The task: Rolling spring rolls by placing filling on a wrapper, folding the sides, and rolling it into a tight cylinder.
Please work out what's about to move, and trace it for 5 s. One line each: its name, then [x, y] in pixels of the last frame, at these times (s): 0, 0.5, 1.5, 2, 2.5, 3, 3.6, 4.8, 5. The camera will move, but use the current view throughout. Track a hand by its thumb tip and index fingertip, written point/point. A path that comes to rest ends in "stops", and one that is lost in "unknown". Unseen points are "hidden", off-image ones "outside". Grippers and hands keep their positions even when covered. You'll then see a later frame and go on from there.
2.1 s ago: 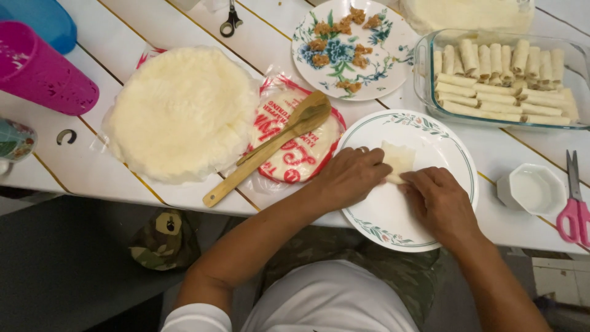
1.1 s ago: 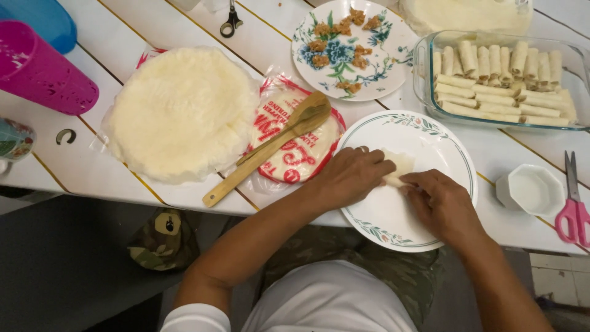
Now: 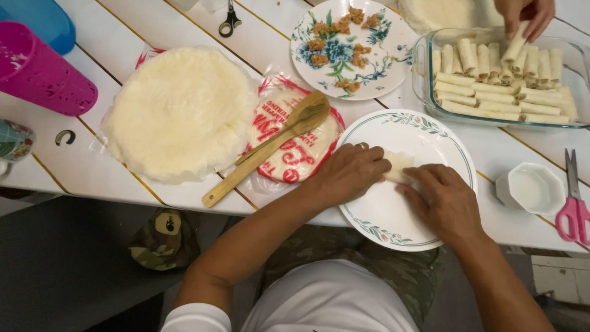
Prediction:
pale spring roll: [396, 169] [397, 166] [397, 166] [398, 163] [397, 159] [398, 155] [399, 152] [385, 169] [381, 172]
left hand: [382, 174]/[382, 171] [384, 172]/[385, 168] [384, 164]/[383, 164] [386, 164]/[387, 159] [387, 161]/[388, 157] [388, 156]/[385, 154] [392, 156]/[389, 149] [384, 176]/[390, 160] [382, 180]/[389, 165]
right hand: [405, 186]/[407, 172] [407, 179]/[405, 173] [410, 174]/[405, 167] [408, 173]/[408, 160] [413, 165]/[408, 161] [411, 163]/[405, 156] [403, 160]/[404, 146] [395, 190]/[402, 163] [393, 184]/[395, 169]

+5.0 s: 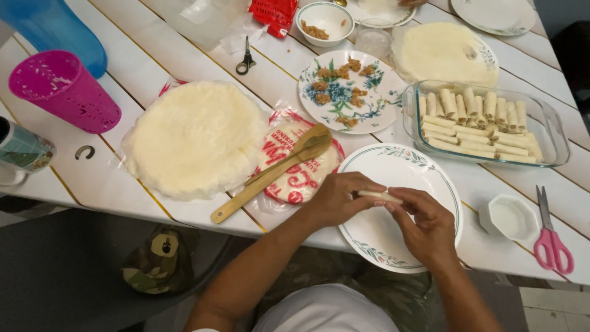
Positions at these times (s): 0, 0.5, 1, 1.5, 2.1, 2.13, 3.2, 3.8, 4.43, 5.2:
pale spring roll: [380, 196] [377, 201] [381, 207] [379, 211] [378, 212] [378, 213] [384, 221] [377, 219] [374, 222] [375, 228]
left hand: [381, 202]/[387, 188] [382, 207]/[389, 195] [382, 211]/[388, 200] [380, 216]/[386, 206] [376, 216]/[384, 205] [377, 216]/[384, 205] [386, 226]/[392, 215] [381, 230]/[387, 209] [379, 233]/[385, 209] [382, 239]/[390, 213]
right hand: [391, 206]/[392, 193] [391, 212]/[393, 201] [420, 233]/[431, 219] [478, 233]/[506, 223] [518, 235]/[528, 231] [508, 234]/[513, 231] [394, 232]/[404, 213] [387, 235]/[390, 223] [387, 238]/[390, 227] [384, 232]/[390, 229]

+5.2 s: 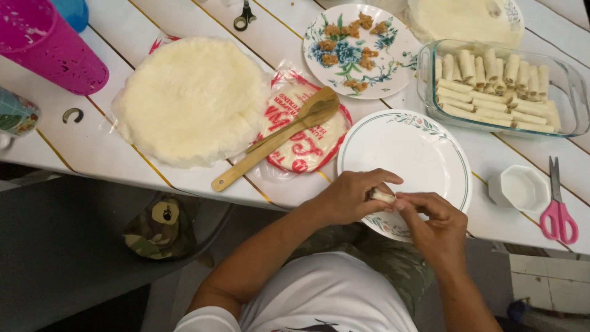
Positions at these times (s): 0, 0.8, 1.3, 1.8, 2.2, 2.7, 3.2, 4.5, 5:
pale spring roll: [385, 197] [379, 199] [382, 200] [386, 200] [388, 200] [388, 203] [386, 206] [398, 219] [402, 222]
left hand: [393, 208]/[402, 182] [387, 212]/[399, 182] [388, 212]/[399, 183] [388, 210]/[397, 183] [390, 211]/[396, 185] [390, 210]/[394, 196] [389, 213]/[398, 202] [399, 222]/[403, 213] [403, 226]/[407, 217]
right hand: [395, 202]/[401, 199] [384, 192]/[392, 200] [389, 190]/[393, 196] [400, 197]/[398, 196] [394, 210]/[400, 199] [394, 213]/[399, 201] [396, 219]/[403, 206] [402, 237]/[425, 214] [399, 237]/[421, 219]

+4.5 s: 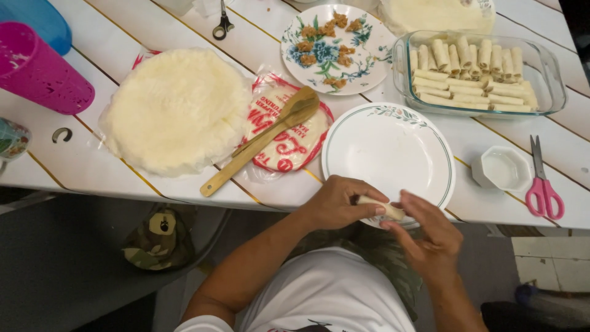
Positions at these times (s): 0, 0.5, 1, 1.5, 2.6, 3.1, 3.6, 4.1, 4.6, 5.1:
pale spring roll: [381, 207] [384, 210] [384, 210] [379, 209] [380, 217] [383, 219] stops
left hand: [381, 211]/[385, 202] [386, 214]/[390, 205] [385, 212]/[389, 207] [390, 216]/[393, 211] [382, 222]/[393, 212] [379, 222]/[387, 210] [382, 223]/[389, 211] stops
right hand: [386, 225]/[404, 200] [383, 226]/[401, 205] [392, 227]/[412, 207] [391, 226]/[395, 213] [388, 230]/[395, 219] [390, 230]/[396, 220] [387, 237]/[403, 210] [393, 229]/[399, 218] stops

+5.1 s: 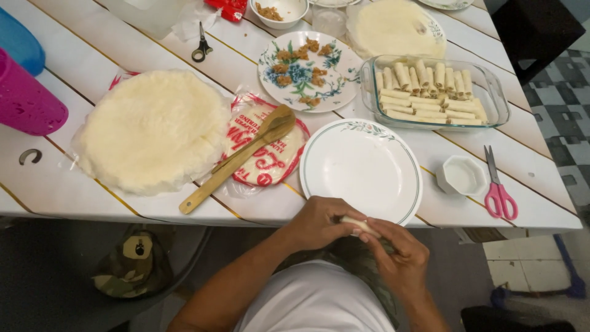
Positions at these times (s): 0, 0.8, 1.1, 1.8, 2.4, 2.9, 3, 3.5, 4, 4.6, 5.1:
pale spring roll: [360, 226] [358, 223] [357, 224] [385, 194] [450, 85] [433, 84] [431, 84] [428, 86] stops
left hand: [358, 230]/[366, 219] [355, 229]/[361, 215] [357, 231]/[361, 218] [360, 213]/[360, 171] [341, 181]/[329, 156] [341, 183]/[327, 158] stops
right hand: [364, 236]/[369, 223] [367, 234]/[372, 223] [365, 235]/[370, 224] [393, 203]/[392, 190] [455, 87]/[456, 82] [436, 82]/[437, 81] [435, 83]/[435, 82] [431, 84]/[430, 83] [441, 82]/[435, 79] [439, 86]/[437, 86] [475, 68]/[474, 69]

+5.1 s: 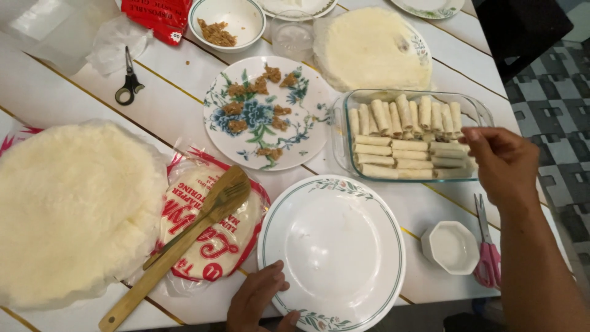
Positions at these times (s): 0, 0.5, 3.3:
left hand: [300, 306]/[281, 275] [298, 307]/[279, 275] [76, 298]/[27, 274]
right hand: [468, 131]/[466, 132] [507, 211]/[514, 215] [247, 307]/[259, 258]

